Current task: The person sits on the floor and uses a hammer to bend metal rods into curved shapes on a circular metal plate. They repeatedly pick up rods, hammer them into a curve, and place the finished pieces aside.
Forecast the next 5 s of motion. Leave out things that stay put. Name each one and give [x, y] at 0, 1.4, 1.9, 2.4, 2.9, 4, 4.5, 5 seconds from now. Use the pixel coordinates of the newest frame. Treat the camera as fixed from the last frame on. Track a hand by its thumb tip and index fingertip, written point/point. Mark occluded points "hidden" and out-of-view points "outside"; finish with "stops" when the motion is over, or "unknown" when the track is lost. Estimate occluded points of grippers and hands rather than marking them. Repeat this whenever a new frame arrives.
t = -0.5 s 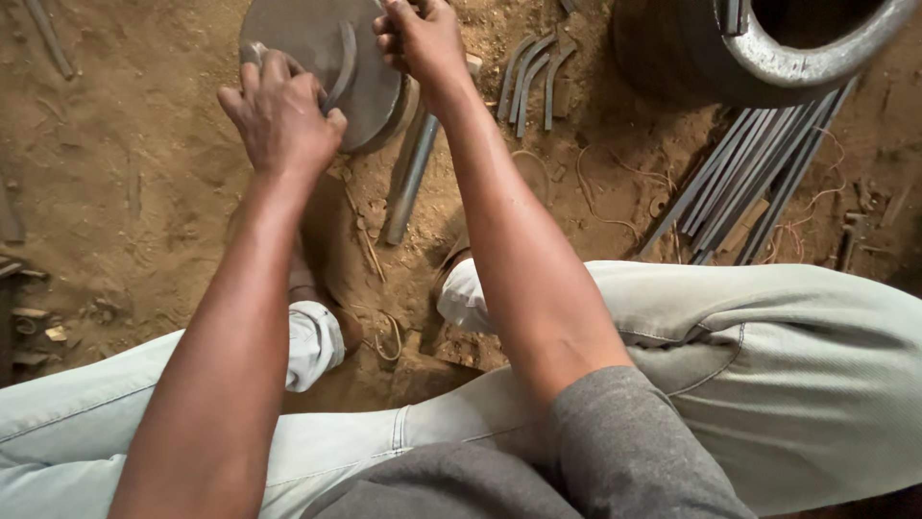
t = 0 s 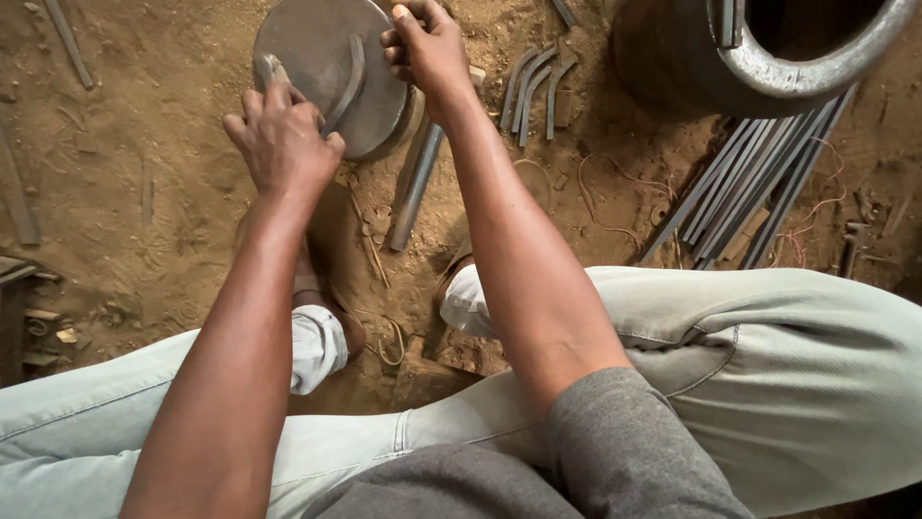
short bent metal rod: [353, 84] [354, 86] [354, 90] [352, 86] [320, 124] stops
left hand: [333, 140]/[313, 126] [346, 145]/[316, 127] [257, 96]/[255, 105] [349, 130]/[326, 109] [259, 124]/[220, 127] [259, 99]/[263, 128] [262, 86]/[269, 126] [253, 85]/[264, 115]
right hand: [398, 11]/[394, 14] [403, 10]/[397, 18] [406, 14]/[399, 21] [389, 16]/[389, 12] [346, 54]/[369, 12] [416, 24]/[431, 34] [455, 136]/[489, 122] [459, 131]/[467, 138]

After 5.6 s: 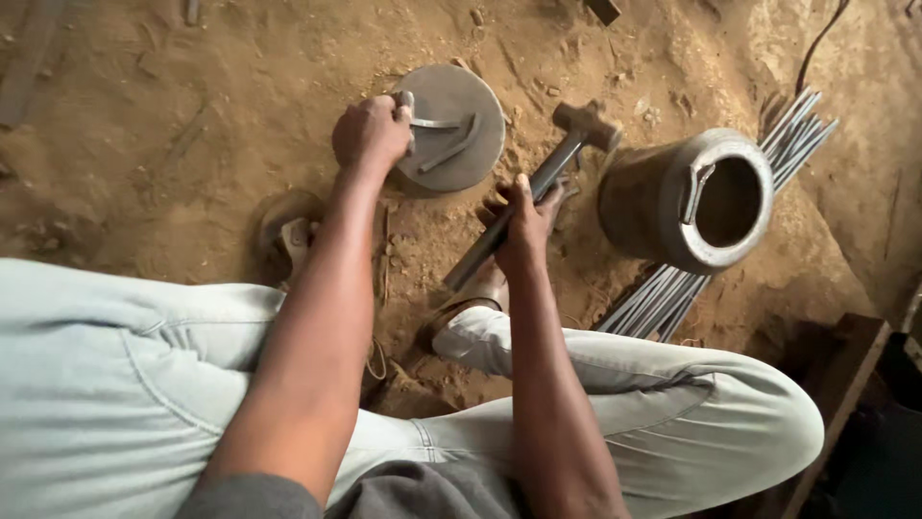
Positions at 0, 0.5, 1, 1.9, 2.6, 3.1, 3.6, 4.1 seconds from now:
hammer with metal handle: [539, 179] [460, 182] [582, 152] [509, 177] [495, 166] [487, 167] [490, 143] [474, 149]
left hand: [408, 105]/[393, 120] [409, 112]/[395, 121] [409, 110]/[394, 122] [403, 123]/[387, 130] [408, 138]/[391, 143] [428, 157]/[417, 155] stops
right hand: [522, 183]/[533, 183] [452, 193]/[461, 175] [540, 178]/[539, 175] [500, 184]/[498, 184] [485, 180]/[490, 169] [479, 183]/[481, 171] [483, 169]/[490, 155] [469, 172]/[474, 160]

